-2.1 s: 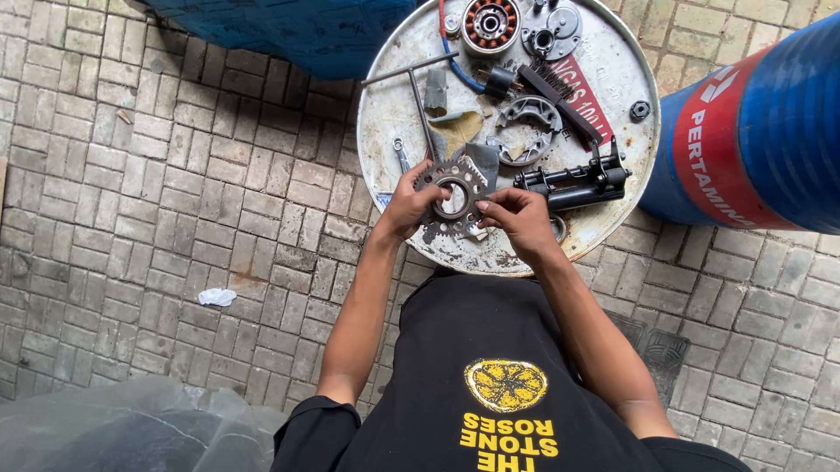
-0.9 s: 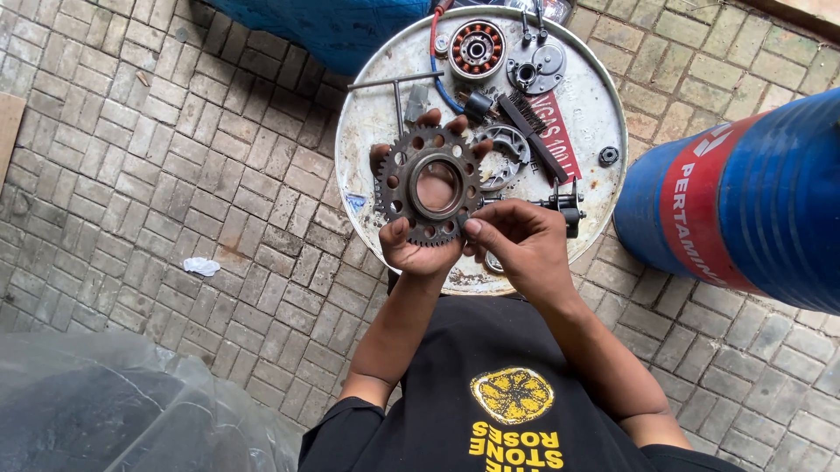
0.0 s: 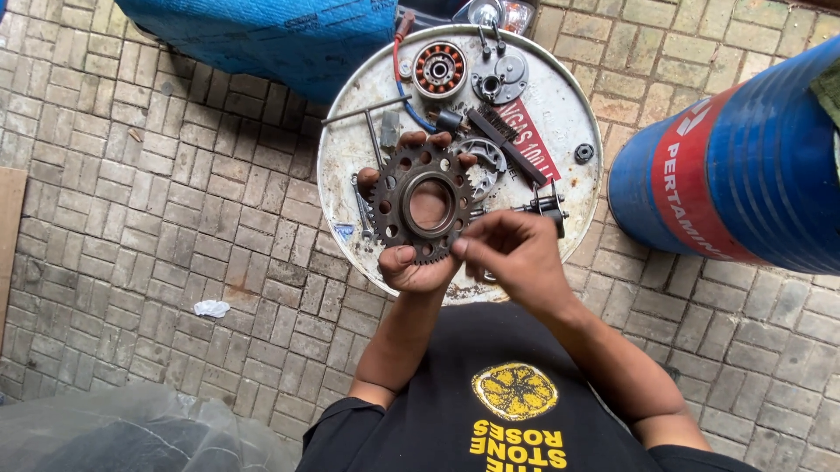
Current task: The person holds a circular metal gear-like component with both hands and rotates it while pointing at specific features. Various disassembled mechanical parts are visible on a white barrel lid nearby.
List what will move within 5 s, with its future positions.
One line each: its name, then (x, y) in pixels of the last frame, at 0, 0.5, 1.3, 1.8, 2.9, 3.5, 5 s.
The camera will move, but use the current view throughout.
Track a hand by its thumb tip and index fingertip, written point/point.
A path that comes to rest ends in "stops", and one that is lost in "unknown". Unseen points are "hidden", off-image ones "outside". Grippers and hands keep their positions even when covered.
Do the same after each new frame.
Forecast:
left hand: (411, 251)/(368, 179) (408, 252)/(367, 182) (420, 257)/(367, 194) stops
right hand: (454, 247)/(461, 242) (466, 234)/(472, 226) (473, 241)/(454, 241) (475, 237)/(458, 236) (473, 236)/(459, 232) (476, 228)/(461, 224) (479, 229)/(458, 229)

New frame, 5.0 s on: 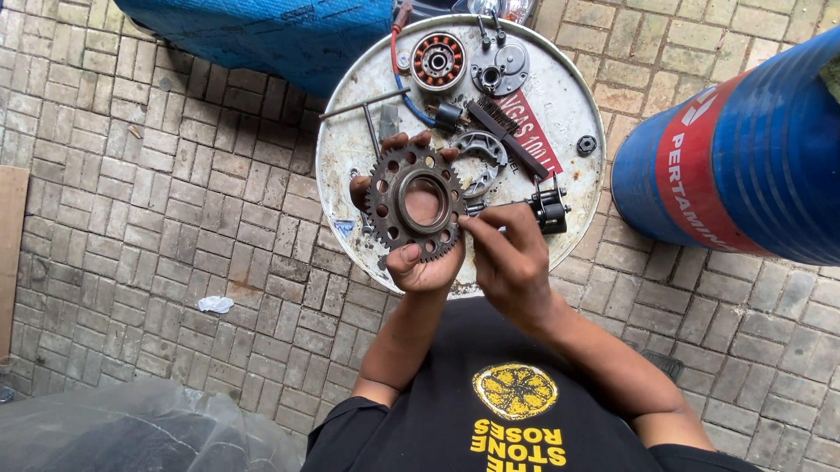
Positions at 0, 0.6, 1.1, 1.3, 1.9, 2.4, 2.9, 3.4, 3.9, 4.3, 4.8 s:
round metal gear with holes: (419, 203) (422, 207) (427, 211) (425, 214) (426, 208) (429, 205) (440, 207) (440, 210) (440, 210) (444, 205) (435, 208)
left hand: (419, 248)/(366, 188) (420, 260)/(363, 192) (429, 267)/(372, 194) (427, 268)/(372, 197) (419, 262)/(369, 185) (420, 258)/(375, 179) (434, 262)/(392, 185) (425, 262)/(386, 185) (419, 258)/(385, 181) (427, 255)/(389, 175) (418, 255)/(379, 180)
right hand: (478, 223)/(457, 223) (468, 237)/(479, 216) (469, 234)/(492, 227) (465, 240)/(490, 233) (463, 240)/(492, 238) (468, 244)/(487, 202) (476, 232)/(494, 168) (475, 248)/(499, 180) (474, 252)/(505, 196) (482, 235)/(512, 208) (480, 249)/(512, 218)

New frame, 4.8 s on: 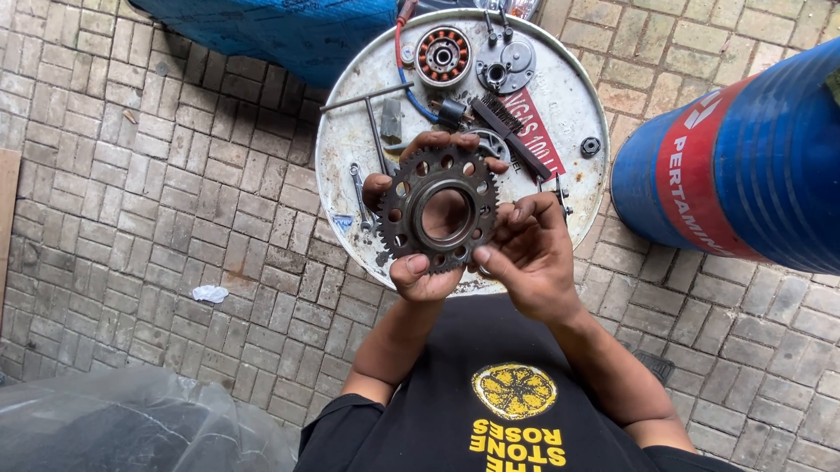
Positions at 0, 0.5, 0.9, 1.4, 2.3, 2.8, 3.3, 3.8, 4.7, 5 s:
left hand: (423, 260)/(385, 184) (422, 262)/(373, 202) (422, 263)/(374, 201) (415, 261)/(369, 202) (410, 259)/(367, 198) (417, 266)/(375, 198) (427, 260)/(389, 191) (436, 270)/(388, 213) (432, 261)/(386, 201) (432, 271)/(385, 213)
right hand: (484, 253)/(516, 222) (478, 252)/(513, 223) (489, 236)/(517, 228) (475, 250)/(510, 229) (472, 255)/(514, 234) (474, 251)/(519, 234) (481, 238)/(519, 239) (484, 243)/(521, 241) (481, 235)/(516, 237) (478, 243)/(520, 233)

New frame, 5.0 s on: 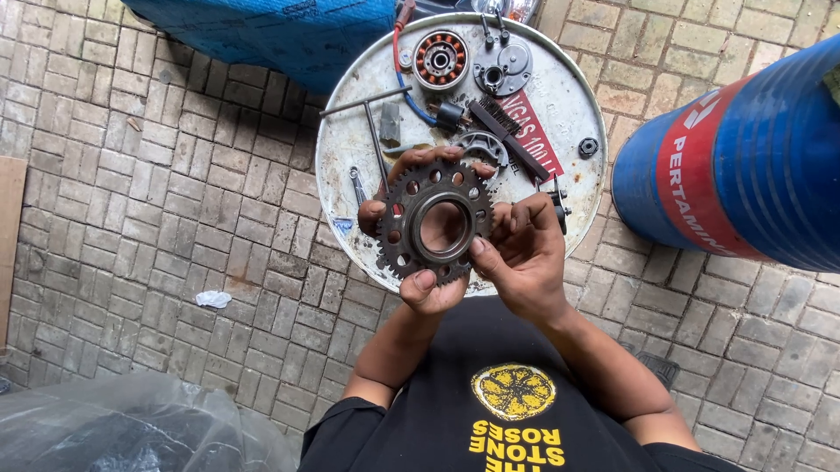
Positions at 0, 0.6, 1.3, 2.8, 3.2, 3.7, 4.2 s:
round metal gear with holes: (437, 223) (421, 220) (415, 210) (413, 220) (408, 220) stops
left hand: (428, 270)/(381, 213) (413, 273)/(360, 219) (401, 265)/(349, 164) (407, 292)/(351, 199) (446, 279)/(374, 231) (438, 263)/(374, 222) (429, 267)/(371, 220)
right hand: (476, 243)/(517, 233) (477, 254)/(485, 250) (492, 240)/(489, 236) (468, 256)/(454, 258) (474, 258)/(450, 252) (475, 249)/(451, 242) (471, 260)/(447, 255)

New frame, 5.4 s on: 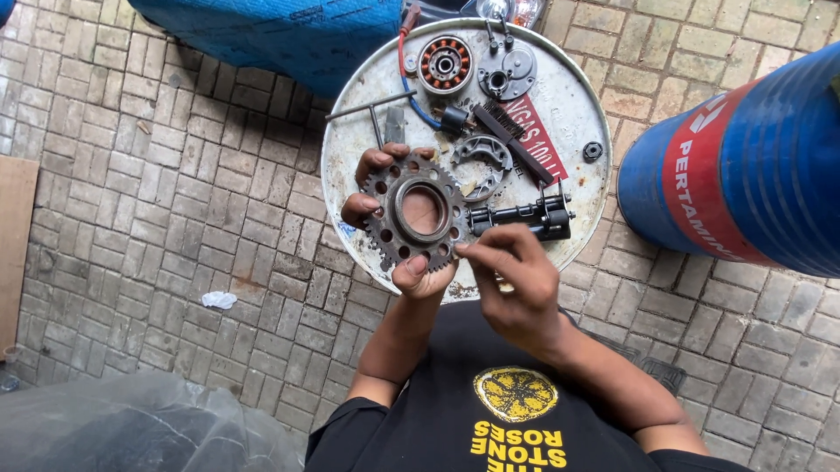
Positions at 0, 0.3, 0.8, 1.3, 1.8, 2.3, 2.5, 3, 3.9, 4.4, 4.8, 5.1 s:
round metal gear with holes: (416, 211) (421, 214) (415, 208) (411, 214) (421, 224) (423, 219) (420, 218) (419, 221) (418, 217) (425, 216) (434, 223) (442, 231)
left hand: (428, 260)/(378, 212) (427, 270)/(377, 217) (416, 247)/(375, 200) (414, 249)/(370, 201) (430, 267)/(382, 217) (431, 259)/(383, 209) (430, 252)/(382, 205) (436, 259)/(383, 214) (435, 259)/(382, 215) (425, 255)/(385, 207) (426, 256)/(397, 199) (436, 261)/(404, 205)
right hand: (477, 253)/(459, 251) (471, 254)/(466, 256) (492, 241)/(472, 226) (481, 248)/(482, 230) (470, 252)/(470, 245) (483, 241)/(473, 236) (469, 251)/(461, 242) (472, 248)/(453, 244) (479, 250)/(455, 243) (479, 257)/(466, 244) (476, 257)/(456, 252) (482, 267)/(460, 261)

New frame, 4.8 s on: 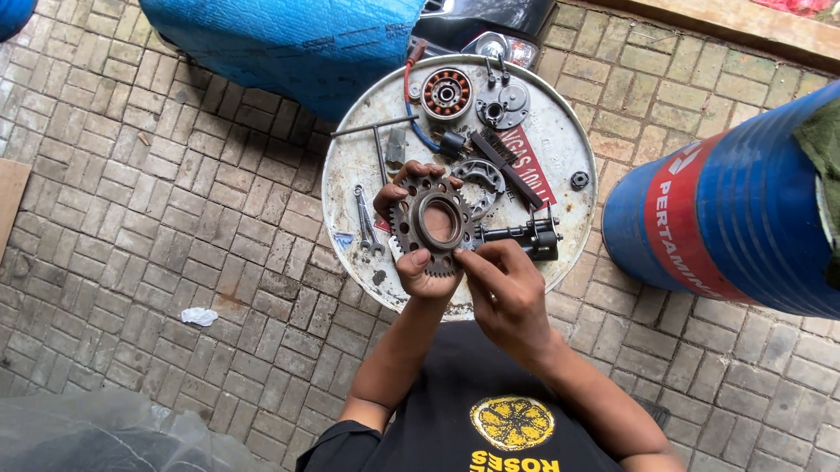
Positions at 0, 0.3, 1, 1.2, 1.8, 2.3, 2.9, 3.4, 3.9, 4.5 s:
round metal gear with holes: (434, 224) (441, 233) (433, 239) (429, 241) (386, 218) (379, 201) (390, 195) (385, 195) stops
left hand: (426, 253)/(401, 199) (434, 259)/(407, 205) (423, 260)/(402, 211) (422, 263)/(397, 215) (374, 234)/(358, 185) (364, 211)/(362, 164) (364, 197)/(376, 152) (357, 201)/(364, 156) (354, 205)/(357, 157) (355, 214)/(355, 162)
right hand: (472, 261)/(453, 254) (477, 271)/(457, 264) (472, 275)/(453, 270) (470, 273)/(448, 269) (420, 256)/(403, 250) (402, 238)/(391, 232) (401, 239)/(387, 233) (411, 236)/(391, 230) (407, 237)/(391, 230) (410, 241)/(394, 238)

